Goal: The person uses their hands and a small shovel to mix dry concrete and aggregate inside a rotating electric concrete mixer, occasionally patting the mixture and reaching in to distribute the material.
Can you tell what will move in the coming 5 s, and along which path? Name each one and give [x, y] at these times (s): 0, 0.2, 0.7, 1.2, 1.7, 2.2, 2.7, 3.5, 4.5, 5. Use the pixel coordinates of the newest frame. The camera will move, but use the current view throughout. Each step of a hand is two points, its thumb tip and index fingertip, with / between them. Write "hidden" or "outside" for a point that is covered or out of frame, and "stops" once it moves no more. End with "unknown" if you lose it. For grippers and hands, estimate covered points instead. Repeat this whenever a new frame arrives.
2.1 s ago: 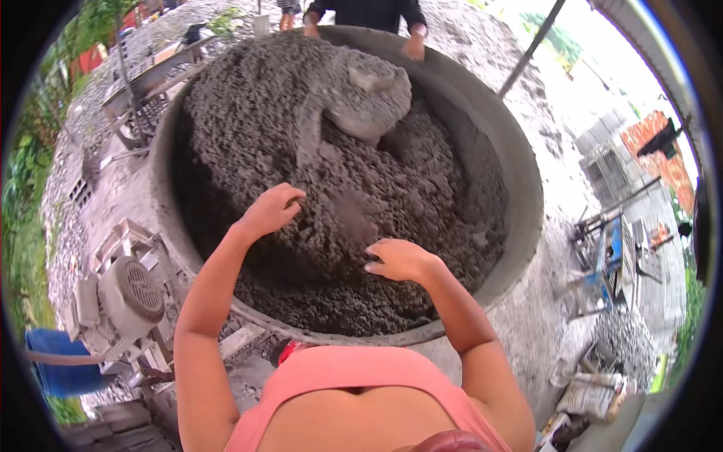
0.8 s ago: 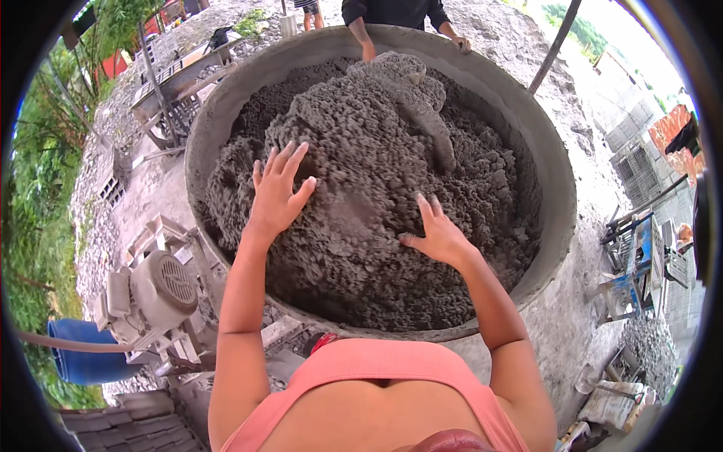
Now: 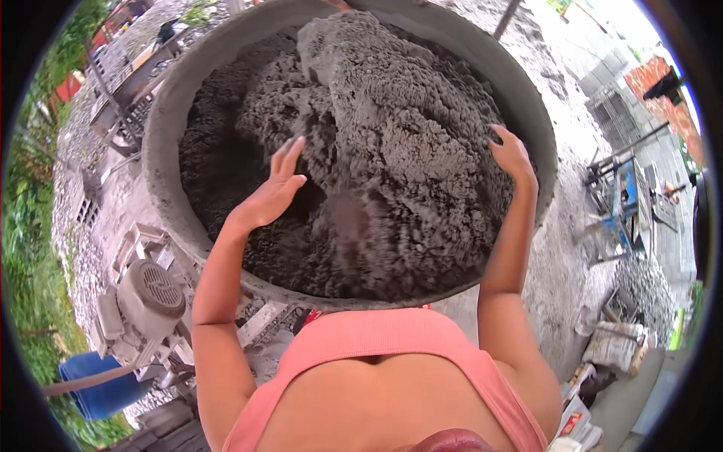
gray concrete clump: hidden hidden hidden [457, 164] [448, 161] [444, 149] [440, 146] [426, 179] hidden hidden
left hand: [303, 172]/[303, 137] [306, 180]/[305, 143] [311, 187]/[317, 156] [309, 190]/[314, 163] [306, 192]/[311, 165] [305, 198]/[310, 172] [304, 207]/[307, 184] [295, 178]/[295, 153] [249, 142]/[240, 118] [266, 163]/[258, 129]
right hand: [487, 140]/[491, 123] [504, 139]/[510, 132] [483, 171]/[496, 151] [451, 153]/[457, 137] [439, 147]/[440, 136] [434, 148]/[440, 146] [436, 140]/[436, 140] [420, 179]/[424, 173] [385, 198]/[389, 154] [360, 220]/[362, 156]

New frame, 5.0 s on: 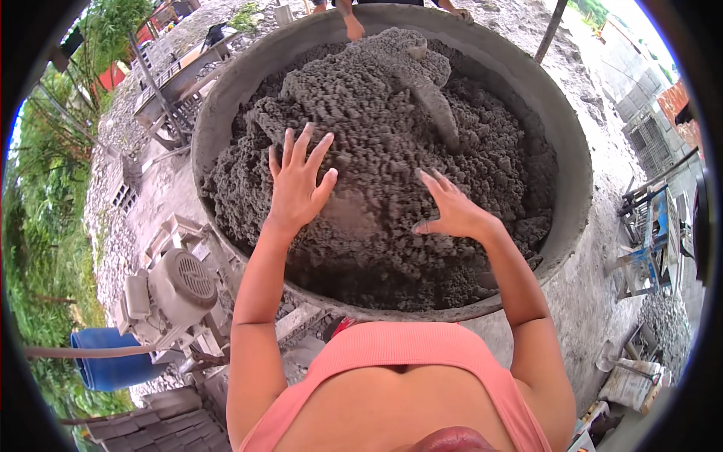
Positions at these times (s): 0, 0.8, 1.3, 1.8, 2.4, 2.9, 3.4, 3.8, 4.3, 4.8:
gray concrete clump: hidden hidden [376, 212] [372, 207] [374, 201] [357, 190] hidden hidden hidden hidden
gray concrete clump: hidden hidden hidden [478, 196] [485, 167] [466, 187] stops
left hand: [336, 168]/[329, 134] [365, 191]/[379, 182] [367, 180]/[392, 197] [365, 172]/[389, 185] [364, 169]/[385, 179] [361, 170]/[368, 171] [359, 176]/[362, 165] [362, 179]/[367, 168] [357, 174]/[369, 163] [274, 143]/[281, 133]
right hand: [418, 231]/[423, 171] [502, 203]/[505, 165] [540, 195]/[547, 178] [475, 211]/[474, 189] [470, 171]/[479, 148] [466, 190]/[458, 175] [466, 190]/[460, 176] [463, 191]/[460, 179] stops

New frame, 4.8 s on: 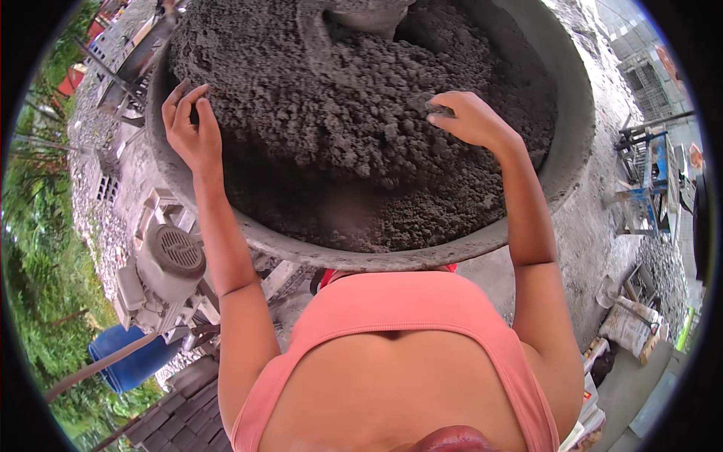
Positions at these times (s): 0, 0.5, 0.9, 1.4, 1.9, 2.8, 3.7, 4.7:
gray concrete clump: hidden hidden hidden hidden hidden [331, 134] [316, 130] hidden
gray concrete clump: hidden hidden hidden hidden hidden [494, 80] [447, 104] [435, 116]
left hand: [199, 95]/[205, 81] [192, 98]/[194, 88] [180, 105]/[180, 95] [217, 93]/[232, 67] [331, 103]/[352, 103] [321, 99]/[346, 103] [311, 98]/[334, 107] [313, 159]/[318, 147]
right hand: [433, 115]/[434, 98] [418, 121]/[423, 106] [386, 148]/[385, 94] [375, 172]/[374, 83] [458, 104]/[475, 41] [481, 87]/[482, 62] [440, 110]/[440, 91] [429, 127]/[424, 107]

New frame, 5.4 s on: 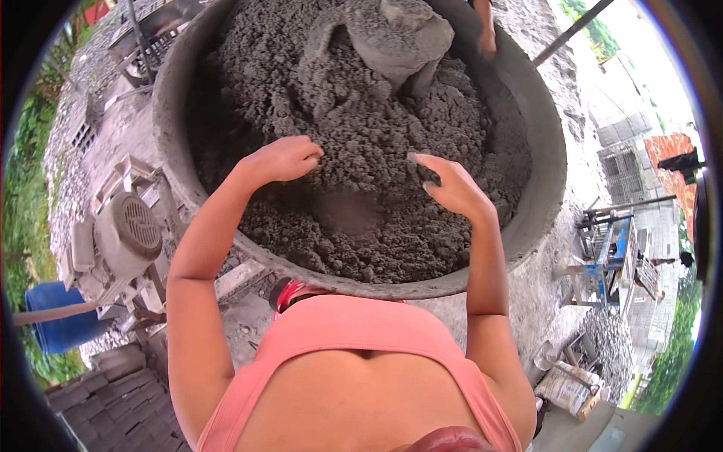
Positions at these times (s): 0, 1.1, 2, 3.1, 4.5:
left hand: [310, 158]/[317, 154] [285, 104]/[285, 96] [248, 100]/[245, 76] [284, 117]/[290, 102] [292, 144]/[302, 132]
right hand: [424, 177]/[417, 152] [405, 197]/[407, 173] [423, 192]/[446, 139] [516, 176]/[532, 162] [420, 163]/[425, 137]

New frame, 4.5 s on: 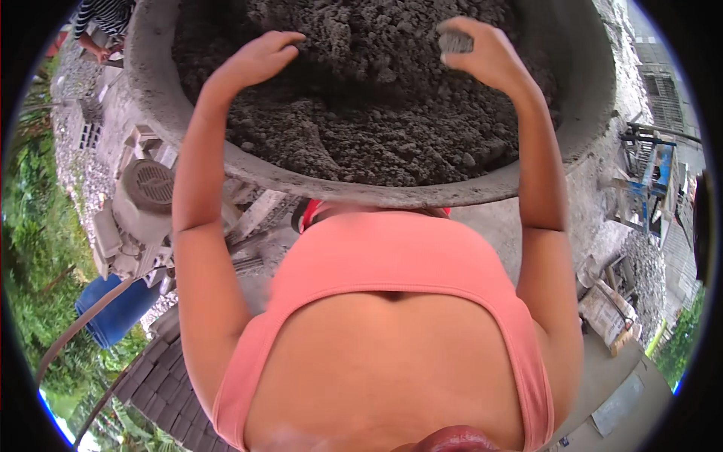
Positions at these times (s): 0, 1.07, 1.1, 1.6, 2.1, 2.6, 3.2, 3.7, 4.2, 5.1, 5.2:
dark cement-coated stone: hidden hidden hidden [410, 135] [435, 46] [428, 65] hidden hidden hidden hidden hidden
left hand: [290, 45]/[300, 29] [377, 174]/[387, 139] [382, 175]/[392, 141] [399, 165]/[400, 142] [365, 63]/[365, 36] [391, 119]/[380, 112] outside [369, 80]/[360, 23] [399, 40]/[436, 71] [321, 67]/[333, 54] [323, 76]/[321, 63]
right hand: [453, 40]/[453, 10] [410, 141]/[401, 130] [413, 144]/[406, 132] [419, 146]/[409, 123] [422, 49]/[423, 32] [427, 69]/[416, 51] unknown

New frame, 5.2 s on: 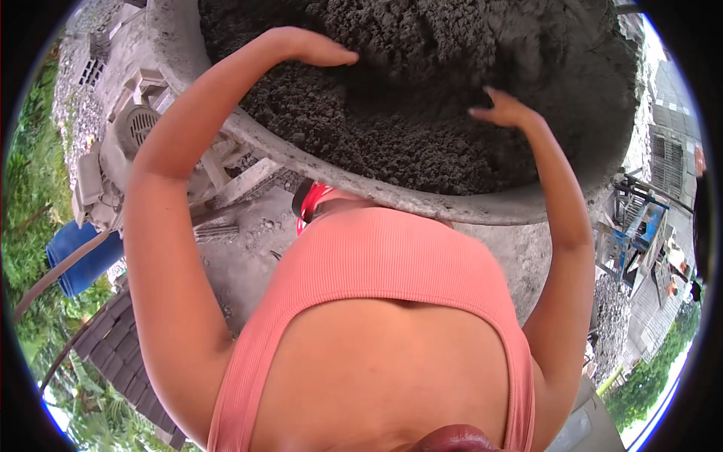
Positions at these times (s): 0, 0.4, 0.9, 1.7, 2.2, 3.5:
dark concrete lump: hidden hidden hidden hidden [430, 102] [330, 46]
left hand: [351, 61]/[349, 47] [386, 141]/[378, 138] [353, 177]/[365, 173] [316, 50]/[331, 34] [381, 102]/[385, 107] [310, 60]/[315, 25]
right hand: [470, 108]/[485, 82] [389, 160]/[402, 135] [422, 185]/[392, 132] [401, 75]/[405, 34] [442, 104]/[431, 81] [339, 62]/[328, 8]

